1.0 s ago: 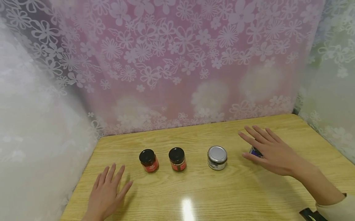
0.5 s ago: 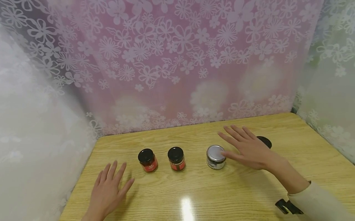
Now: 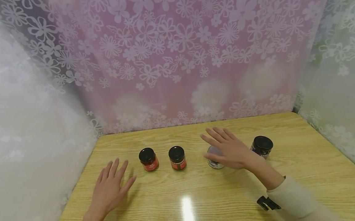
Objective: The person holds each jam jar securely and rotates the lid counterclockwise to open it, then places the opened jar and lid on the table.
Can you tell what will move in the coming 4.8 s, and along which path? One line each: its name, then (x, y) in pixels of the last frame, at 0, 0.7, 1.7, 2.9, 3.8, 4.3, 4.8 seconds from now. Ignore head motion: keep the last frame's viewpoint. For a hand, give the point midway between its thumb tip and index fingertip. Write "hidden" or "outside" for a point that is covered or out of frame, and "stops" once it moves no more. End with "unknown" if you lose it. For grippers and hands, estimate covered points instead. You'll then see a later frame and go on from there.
left hand: (136, 169) (138, 168) (142, 164) (149, 160) (155, 160) stops
right hand: (207, 145) (186, 149) (176, 152) (166, 155) unknown

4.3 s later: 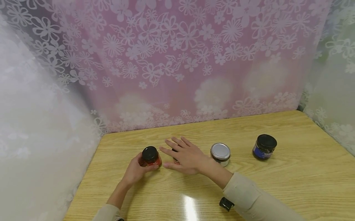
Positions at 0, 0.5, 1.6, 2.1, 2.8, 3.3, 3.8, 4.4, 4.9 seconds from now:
glass jam jar with red label: (151, 160) (152, 159) (152, 168) (157, 174) (172, 186) (177, 187) (180, 188) stops
black jar lid with white lining: (150, 153) (150, 154) (151, 162) (158, 167) (176, 180) (185, 183) (188, 185) stops
left hand: (159, 159) (159, 159) (159, 167) (165, 172) (181, 185) (185, 186) (186, 188) stops

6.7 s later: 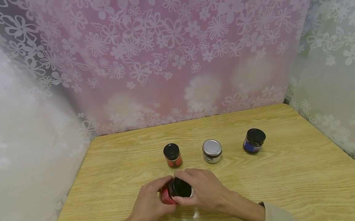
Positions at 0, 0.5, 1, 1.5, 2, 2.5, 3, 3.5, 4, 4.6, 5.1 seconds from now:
glass jam jar with red label: (174, 191) (174, 192) (174, 191) (175, 199) (176, 198) (178, 191) (177, 196) (181, 208) (176, 194) (176, 192) (175, 195)
black jar lid with white lining: (183, 187) (183, 188) (182, 184) (182, 193) (184, 192) (184, 183) (184, 189) (187, 201) (182, 187) (183, 184) (182, 189)
left hand: (181, 190) (182, 190) (184, 189) (186, 195) (188, 196) (187, 192) (189, 195) (195, 205) (189, 194) (186, 191) (187, 195)
right hand: (177, 187) (177, 188) (178, 184) (178, 193) (179, 191) (183, 182) (181, 187) (181, 199) (179, 187) (180, 187) (180, 193)

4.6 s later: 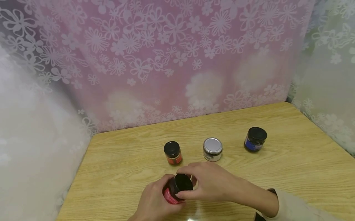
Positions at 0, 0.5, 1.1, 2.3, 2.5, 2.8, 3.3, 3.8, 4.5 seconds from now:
glass jam jar with red label: (176, 190) (175, 193) (173, 191) (171, 193) (171, 194) (171, 195) (168, 193) (169, 194) (167, 196)
black jar lid with white lining: (184, 183) (183, 188) (180, 185) (178, 186) (179, 188) (179, 188) (176, 186) (176, 186) (174, 189)
left hand: (186, 189) (187, 193) (183, 192) (180, 193) (180, 194) (181, 196) (179, 194) (179, 193) (178, 197)
right hand: (180, 186) (180, 191) (178, 185) (177, 185) (177, 188) (177, 191) (174, 185) (174, 193) (172, 187)

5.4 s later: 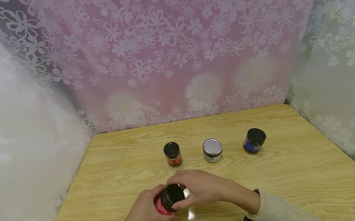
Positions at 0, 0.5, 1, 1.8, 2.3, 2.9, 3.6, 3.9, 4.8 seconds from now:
glass jam jar with red label: (168, 200) (167, 197) (168, 200) (168, 198) (167, 199) (164, 204) (163, 201) (158, 194) (150, 175)
black jar lid with white lining: (175, 193) (175, 188) (175, 194) (175, 190) (174, 191) (172, 199) (171, 192) (173, 183) (174, 179)
left hand: (178, 199) (177, 198) (178, 199) (177, 198) (177, 198) (175, 202) (174, 200) (170, 193) (160, 175)
right hand: (173, 196) (172, 192) (171, 197) (173, 194) (171, 197) (170, 201) (173, 196) (173, 184) (174, 180)

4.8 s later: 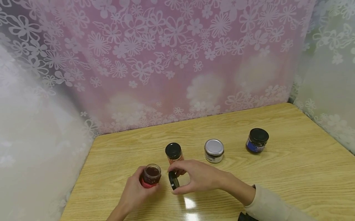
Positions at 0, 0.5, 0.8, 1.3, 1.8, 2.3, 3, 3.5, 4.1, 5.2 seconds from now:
glass jam jar with red label: (150, 177) (147, 170) (147, 167) (147, 161) stops
black jar lid with white lining: (174, 181) (173, 183) (173, 185) (173, 187) (172, 187) (171, 191) (169, 191) (166, 180) (160, 181) (156, 183)
left hand: (161, 176) (156, 168) (157, 165) (156, 161) (155, 157) (156, 156) (153, 156) (139, 162) (135, 168) (139, 176)
right hand: (174, 182) (173, 185) (173, 187) (173, 188) (173, 190) (172, 192) (171, 191) (167, 180) (162, 181) (157, 183)

